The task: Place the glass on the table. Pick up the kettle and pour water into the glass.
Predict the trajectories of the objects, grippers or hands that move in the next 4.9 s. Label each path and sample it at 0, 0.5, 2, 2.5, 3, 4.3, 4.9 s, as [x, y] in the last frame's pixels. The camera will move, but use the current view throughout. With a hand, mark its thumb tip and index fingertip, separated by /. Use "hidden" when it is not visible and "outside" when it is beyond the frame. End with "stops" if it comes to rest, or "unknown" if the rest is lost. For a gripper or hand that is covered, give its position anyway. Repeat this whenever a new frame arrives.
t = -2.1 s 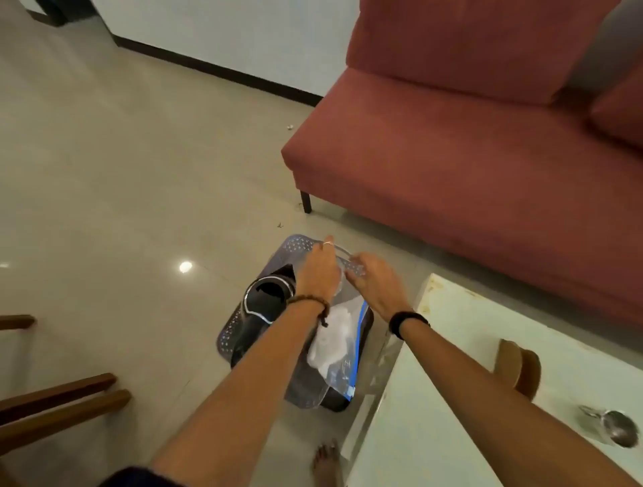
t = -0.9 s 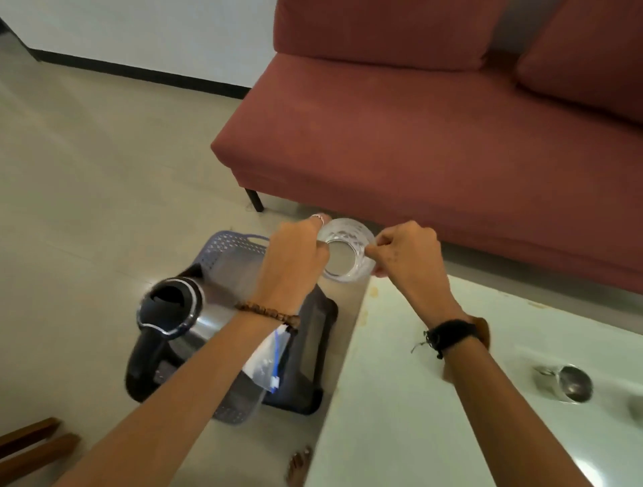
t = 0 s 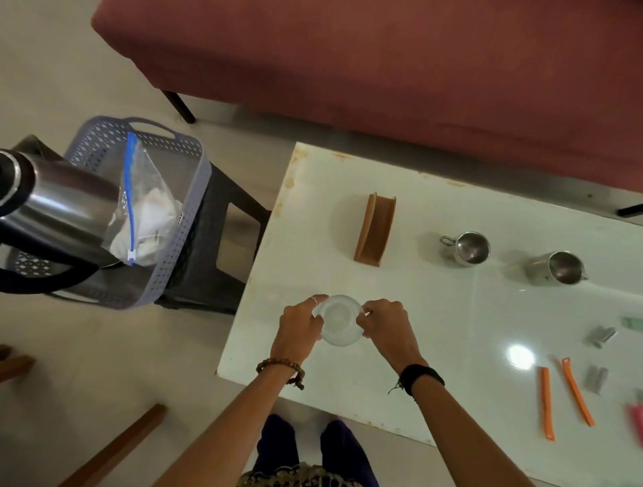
clear drinking glass: [340, 320] [342, 319] [280, 323] [280, 323] hidden [342, 314] [337, 312]
steel electric kettle with black handle: [48, 213] [48, 213] [45, 203] outside [227, 393] [428, 385] [420, 388]
left hand: [315, 315]/[324, 293] [316, 312]/[324, 290] [64, 290]/[28, 261] unknown
right hand: [362, 317]/[362, 322] [364, 317]/[361, 322] outside outside outside [437, 400]/[483, 450] [407, 392]/[444, 434]

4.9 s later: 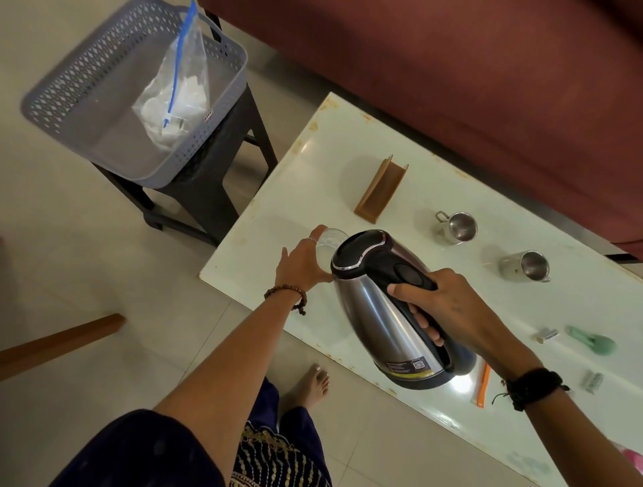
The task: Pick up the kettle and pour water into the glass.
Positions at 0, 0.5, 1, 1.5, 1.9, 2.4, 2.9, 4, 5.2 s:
steel electric kettle with black handle: [394, 308] [396, 310] [393, 307] [389, 290] [396, 277] [401, 275] [401, 271] [398, 277] [401, 291]
left hand: [341, 275]/[322, 224] [339, 276]/[320, 224] [338, 274]/[319, 224] [333, 279]/[318, 230] [329, 281]/[319, 232] [331, 283]/[315, 232] [328, 290]/[315, 239] [323, 285]/[309, 247] [323, 286]/[314, 240]
right hand: [390, 288]/[414, 319] [388, 285]/[414, 310] [384, 298]/[405, 312] [387, 286]/[415, 292] [389, 281]/[420, 279] [398, 278]/[425, 271] [401, 274]/[423, 262] [393, 277]/[411, 271] [386, 277]/[407, 274]

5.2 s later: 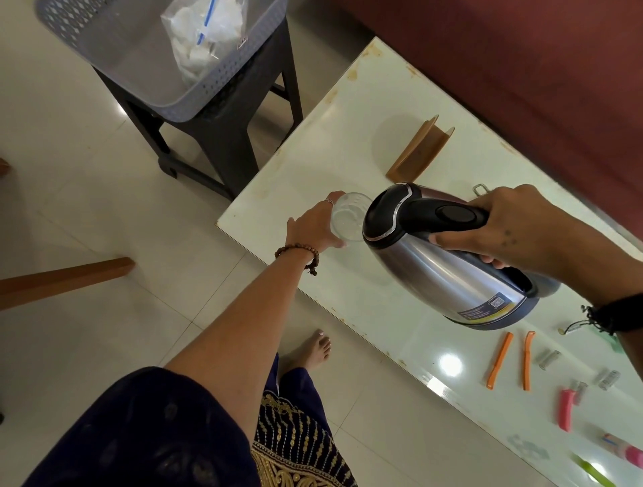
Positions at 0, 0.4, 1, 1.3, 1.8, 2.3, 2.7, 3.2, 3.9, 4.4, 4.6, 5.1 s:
steel electric kettle with black handle: [448, 254] [443, 257] [434, 262] [432, 265] [434, 266] [439, 268] [442, 265] [438, 265] [439, 265] [431, 268] [428, 269] [443, 261]
left hand: [347, 247]/[342, 198] [349, 247]/[340, 201] [357, 245]/[338, 205] [357, 245]/[339, 204] [359, 244]/[338, 204] [358, 244]/[337, 205] [359, 243]/[337, 204] [357, 244]/[337, 206] [357, 245]/[338, 205] [359, 243]/[337, 202] [360, 243]/[336, 202] [359, 249]/[329, 193]
right hand: [436, 235]/[454, 238] [433, 238]/[452, 244] [433, 250]/[454, 253] [434, 254]/[457, 262] [423, 241]/[451, 259] [419, 232]/[452, 251] [420, 232]/[450, 247] [416, 233]/[445, 248] [417, 234]/[446, 251] [430, 255]/[454, 266] [439, 270]/[465, 282] [500, 298]/[505, 313]

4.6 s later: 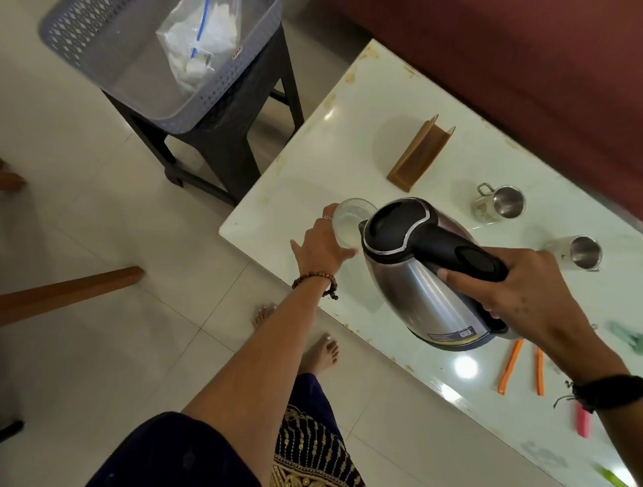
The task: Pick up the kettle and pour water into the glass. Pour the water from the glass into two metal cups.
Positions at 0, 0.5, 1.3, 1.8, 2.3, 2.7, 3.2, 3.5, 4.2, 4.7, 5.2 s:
steel electric kettle with black handle: [428, 274] [425, 264] outside outside outside outside [150, 7] [152, 12] [124, 9] [124, 9] hidden
left hand: [362, 248]/[336, 206] [360, 253]/[329, 198] [98, 140]/[51, 69] [87, 62]/[58, 11] [92, 68]/[46, 2] [81, 63]/[47, 3] [79, 67]/[47, 8] [76, 64]/[47, 9] [253, 187]/[242, 173] [345, 208]/[346, 193] [345, 214]/[350, 200]
right hand: [439, 275]/[465, 287] [500, 304]/[506, 320] outside outside outside outside outside outside [247, 154]/[245, 138] [349, 249]/[384, 215] [343, 241]/[381, 213]

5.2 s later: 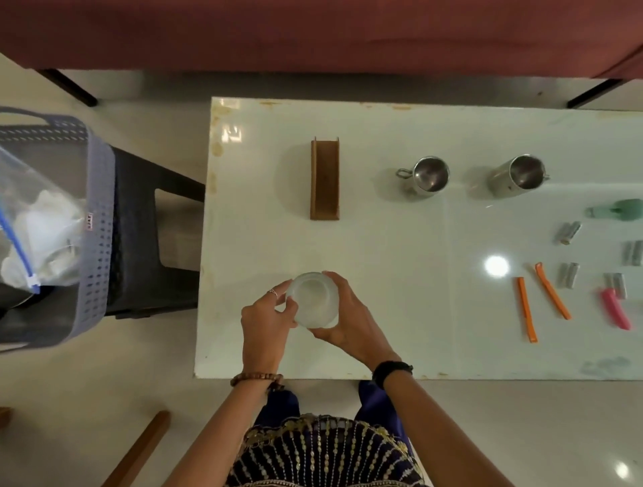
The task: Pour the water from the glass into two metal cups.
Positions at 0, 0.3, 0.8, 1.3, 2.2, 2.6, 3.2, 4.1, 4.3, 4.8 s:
clear drinking glass: [313, 299] [359, 279] [489, 138] [464, 113] [465, 144] [472, 154] [470, 155] [477, 154] stops
left hand: [291, 300]/[288, 280] [339, 272]/[333, 252] [482, 119]/[468, 101] [459, 101]/[450, 89] [461, 134]/[455, 124] [465, 144]/[463, 136] [463, 146]/[460, 136] [472, 153]/[459, 141] [472, 153]/[460, 142] [470, 154]/[455, 138]
right hand: [306, 326]/[324, 272] [350, 307]/[374, 247] [494, 168]/[527, 91] [465, 139]/[486, 85] [466, 173]/[484, 120] [473, 182]/[491, 131] [473, 184]/[490, 133] [476, 181]/[503, 121] stops

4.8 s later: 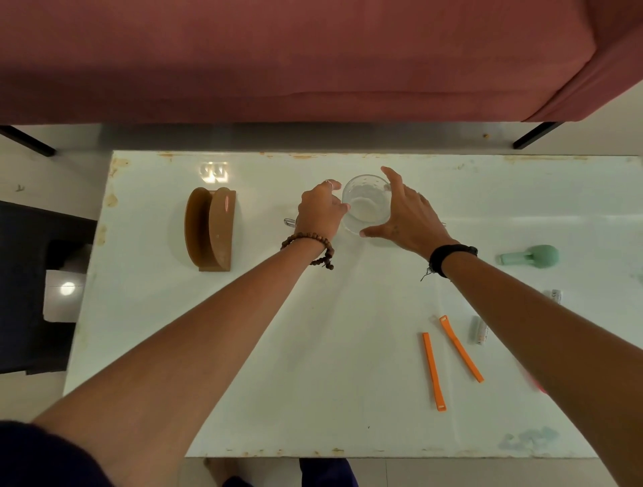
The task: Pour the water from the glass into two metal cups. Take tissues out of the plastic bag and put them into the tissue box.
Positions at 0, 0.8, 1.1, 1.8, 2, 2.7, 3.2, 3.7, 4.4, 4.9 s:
blue-zip plastic bag of tissues: hidden outside outside outside outside [170, 399] [176, 413] [173, 396] [159, 406] [168, 407]
left hand: [347, 204]/[335, 187] outside outside outside outside [166, 373]/[156, 378] [180, 380]/[173, 383] [128, 383]/[116, 392] [131, 381]/[125, 393] [181, 364]/[180, 378]
right hand: [358, 234]/[383, 171] outside outside outside outside [186, 378]/[178, 347] [171, 388]/[176, 374] [278, 321]/[280, 320] [211, 357]/[219, 357] [207, 392]/[208, 372]

